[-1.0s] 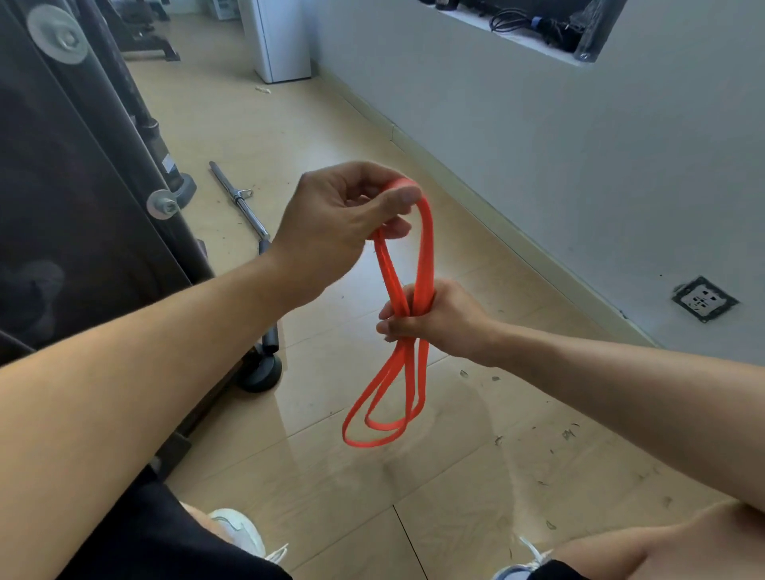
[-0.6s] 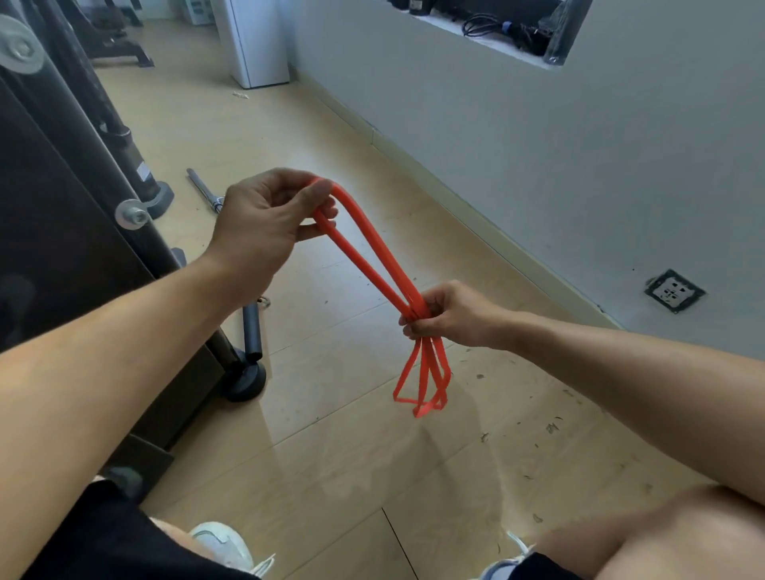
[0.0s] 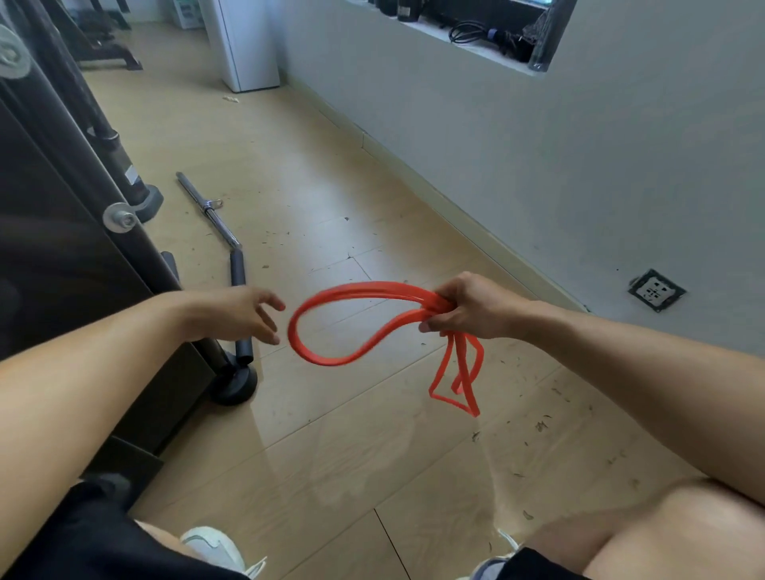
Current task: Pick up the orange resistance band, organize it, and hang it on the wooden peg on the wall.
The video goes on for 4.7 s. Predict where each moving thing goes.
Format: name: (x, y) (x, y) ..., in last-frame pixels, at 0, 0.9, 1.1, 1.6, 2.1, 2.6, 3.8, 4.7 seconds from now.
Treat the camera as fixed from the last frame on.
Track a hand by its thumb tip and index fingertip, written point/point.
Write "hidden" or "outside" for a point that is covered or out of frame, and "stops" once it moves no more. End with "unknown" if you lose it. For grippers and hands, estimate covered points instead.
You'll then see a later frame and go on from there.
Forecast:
orange resistance band: (412, 297) (382, 309) (382, 310) (376, 293) (377, 277) (395, 288) hidden hidden
left hand: (280, 343)/(286, 315) (383, 330)/(373, 322) (378, 319)/(375, 319) (360, 296)/(360, 297) (367, 279)/(365, 283) (375, 300)/(376, 304) unknown
right hand: (421, 325)/(425, 322) (382, 319)/(380, 308) (384, 332)/(385, 321) (383, 324)/(382, 313) (379, 319)/(381, 305) (402, 297)/(401, 289) unknown

